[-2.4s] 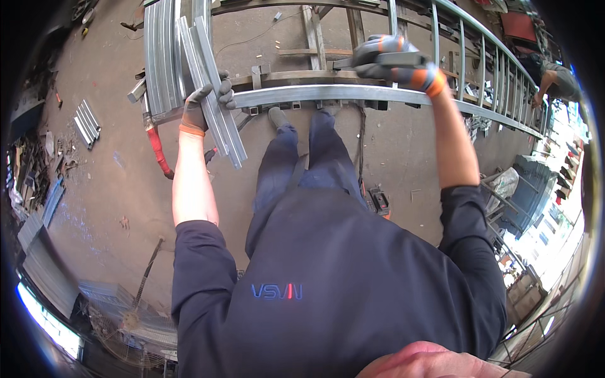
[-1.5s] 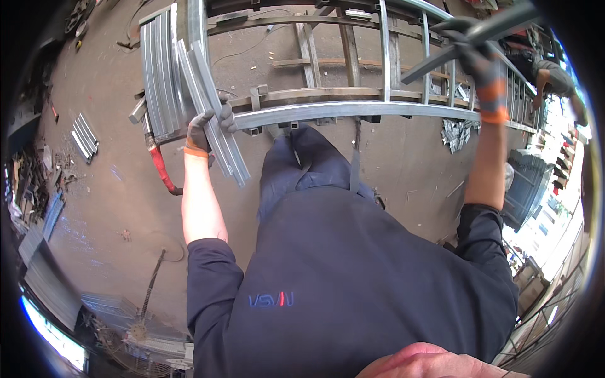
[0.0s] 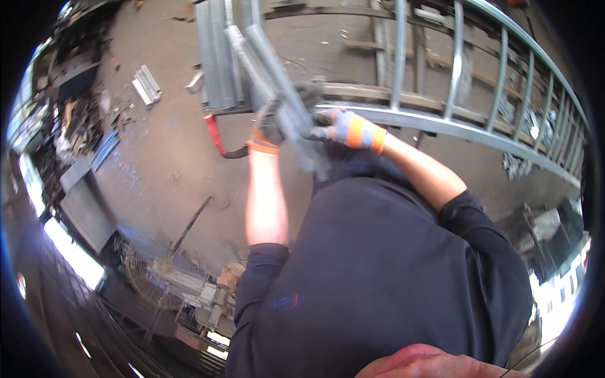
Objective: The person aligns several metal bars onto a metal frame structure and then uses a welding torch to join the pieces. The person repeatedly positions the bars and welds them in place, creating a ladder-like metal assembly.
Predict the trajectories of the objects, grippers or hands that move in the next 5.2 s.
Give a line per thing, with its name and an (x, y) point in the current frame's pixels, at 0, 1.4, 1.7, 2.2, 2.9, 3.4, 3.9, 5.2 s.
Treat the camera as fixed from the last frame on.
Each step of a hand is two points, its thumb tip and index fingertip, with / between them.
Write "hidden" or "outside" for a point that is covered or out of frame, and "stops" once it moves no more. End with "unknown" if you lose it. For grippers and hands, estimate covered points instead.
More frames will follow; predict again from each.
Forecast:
square steel tube: (288, 99) (379, 92) (369, 98) (294, 117) (300, 114) (294, 104) (344, 64) (338, 46)
bundle of steel tubes: (268, 93) (223, 42) stops
left hand: (277, 92)/(303, 85) (245, 43)/(221, 28) (265, 37)/(248, 26) (265, 38)/(252, 33) (284, 38)/(263, 24) (285, 47)/(263, 27) (282, 47)/(259, 32) (280, 52)/(251, 25)
right hand: (313, 133)/(317, 121) (327, 90)/(329, 83) (319, 91)/(322, 84) (283, 156)/(298, 138) (297, 123)/(300, 124) (290, 109)/(307, 116) outside/(402, 29) (323, 66)/(343, 70)

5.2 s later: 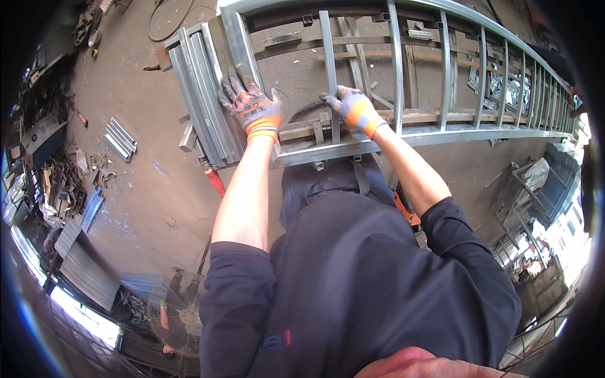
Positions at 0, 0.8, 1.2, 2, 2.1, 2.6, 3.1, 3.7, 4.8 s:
square steel tube: (331, 76) (342, 70) (375, 80) (351, 84) (356, 90) (398, 140) (353, 178) (341, 173) (342, 162)
left hand: (273, 91)/(238, 67) (278, 88)/(241, 64) (275, 85)/(240, 65) (266, 86)/(233, 73) (265, 88)/(231, 72) (266, 83)/(231, 69) (278, 84)/(241, 62) (318, 132)/(307, 112) (381, 217)/(373, 173)
right hand: (322, 100)/(338, 99) (335, 59)/(332, 67) (385, 72)/(364, 78) (379, 47)/(369, 51) (398, 57)/(384, 64) (387, 139)/(366, 131) (324, 180)/(330, 166) (354, 257)/(370, 241) (374, 273)/(369, 247)

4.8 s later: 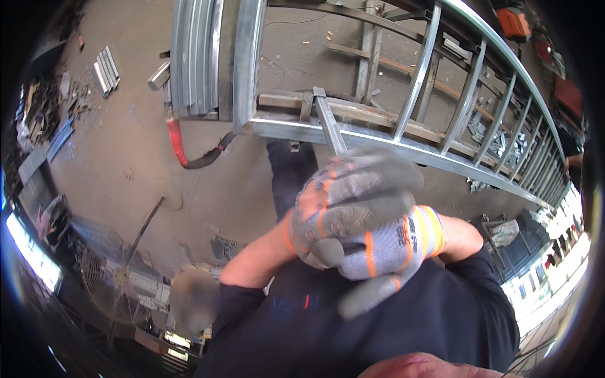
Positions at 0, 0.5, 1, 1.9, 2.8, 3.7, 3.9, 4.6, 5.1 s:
square steel tube: (333, 137) (336, 143) (355, 133) (385, 124) (382, 132) (374, 122) (378, 119) (360, 134) (321, 105)
left hand: (362, 231)/(371, 167) (405, 234)/(424, 195) (453, 232)/(471, 196) (288, 43)/(261, 10) (280, 57)/(258, 23) (273, 53)/(250, 20) (270, 48)/(249, 17) (274, 45)/(255, 15) (261, 50)/(244, 29)
right hand: (338, 309)/(338, 269) (374, 267)/(357, 245) (439, 216)/(425, 197) (443, 168)/(444, 150) (441, 162)/(442, 154) (429, 147)/(431, 135) (438, 154)/(441, 138) (399, 177)/(407, 135) (232, 143)/(238, 133)

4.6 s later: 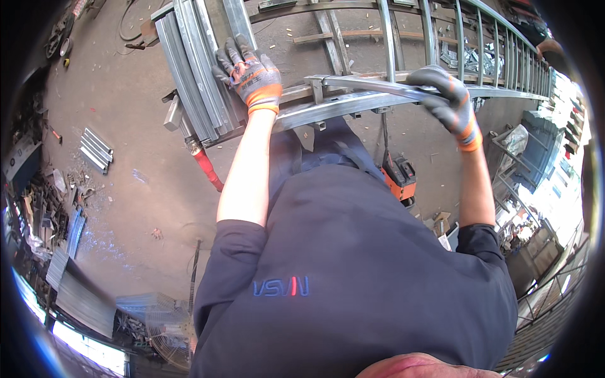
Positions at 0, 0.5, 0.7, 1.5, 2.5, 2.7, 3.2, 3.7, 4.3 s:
square steel tube: (378, 86) (346, 76) (372, 79) (393, 74) (372, 79) (391, 72) (381, 69) (403, 64) (384, 62)
left hand: (265, 54)/(239, 35) (255, 62)/(232, 50) (247, 64)/(224, 57) (243, 61)/(220, 51) (246, 77)/(225, 64) (248, 71)/(227, 62) (247, 68)/(228, 62) (248, 72)/(229, 66) (248, 70)/(227, 57)
right hand: (415, 101)/(406, 75) (300, 120)/(301, 113) (333, 133)/(338, 118) (443, 57)/(420, 48) (427, 67)/(411, 50) (459, 50)/(449, 55) (450, 52)/(441, 55) (471, 52)/(455, 51) (452, 42)/(441, 40)

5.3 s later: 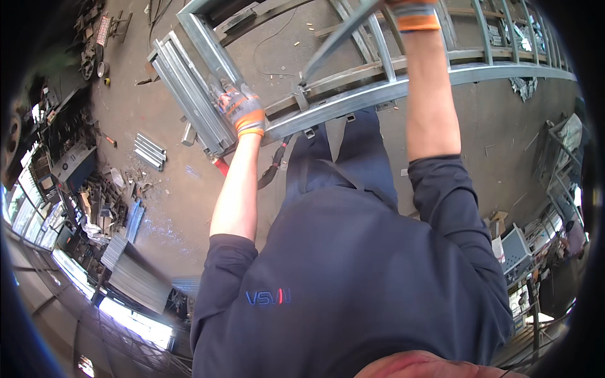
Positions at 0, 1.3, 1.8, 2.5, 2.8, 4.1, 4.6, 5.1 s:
square steel tube: (345, 31) (266, 36) (140, 128) (353, 110) (292, 90) (399, 97) (347, 58) (377, 40)
left hand: (243, 86)/(222, 80) (263, 100)/(245, 87) (336, 81)/(255, 43) (243, 51)/(218, 41) (244, 51)/(225, 39) (234, 57)/(216, 45) stops

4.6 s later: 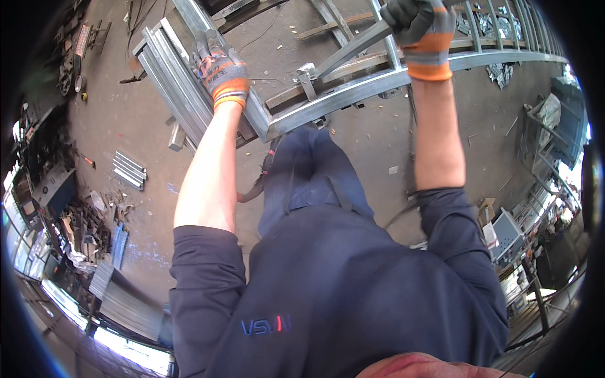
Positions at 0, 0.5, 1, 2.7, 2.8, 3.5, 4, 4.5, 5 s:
square steel tube: (373, 35) (401, 20) (429, 24) (414, 95) (424, 96) (336, 27) (308, 22) (308, 27) (308, 34)
left hand: (231, 52)/(214, 41) (230, 51)/(210, 39) (231, 57)/(215, 50) (228, 56)/(210, 45) (228, 57)/(211, 47) (240, 56)/(216, 41) (249, 63)/(232, 53) (247, 58)/(221, 40) (239, 65)/(219, 53)
right hand: outside outside (519, 41)/(499, 8) (458, 93)/(457, 73) (458, 90)/(456, 75) outside (287, 6)/(311, 7) (289, 22)/(310, 21) (288, 23)/(306, 28)

